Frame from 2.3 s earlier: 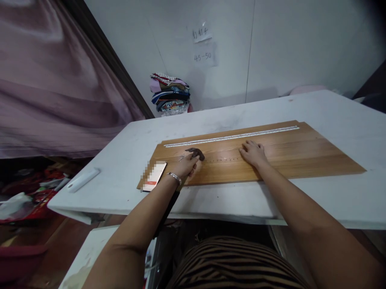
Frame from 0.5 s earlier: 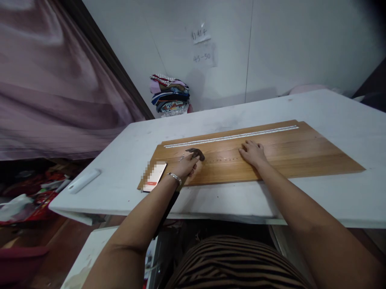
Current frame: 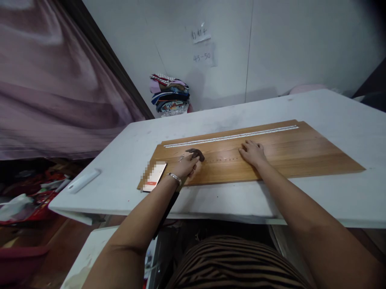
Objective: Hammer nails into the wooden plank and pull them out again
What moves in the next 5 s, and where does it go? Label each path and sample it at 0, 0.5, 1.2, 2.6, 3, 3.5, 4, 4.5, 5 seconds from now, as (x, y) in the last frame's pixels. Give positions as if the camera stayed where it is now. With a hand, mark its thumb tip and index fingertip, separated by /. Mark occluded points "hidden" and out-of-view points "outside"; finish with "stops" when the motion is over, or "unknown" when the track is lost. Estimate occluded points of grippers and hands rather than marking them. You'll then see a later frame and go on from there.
claw hammer with black grip: (197, 153) (196, 152) (196, 153) (197, 153) (196, 150) (202, 149) (210, 138) (213, 148) (208, 151)
left hand: (199, 157)/(199, 159) (200, 155)/(198, 157) (200, 156)/(198, 158) (199, 157)/(198, 158) (200, 153)/(198, 156) (199, 131)/(203, 143) (200, 158)/(201, 156) (193, 162)/(195, 161) (197, 163)/(200, 164)
right hand: (240, 148)/(241, 150) (240, 148)/(240, 150) (241, 148)/(240, 149) (241, 148)/(240, 149) (241, 149)/(240, 150) (208, 151)/(211, 142) (213, 154)/(214, 146) (216, 157)/(212, 152) (212, 160)/(206, 154)

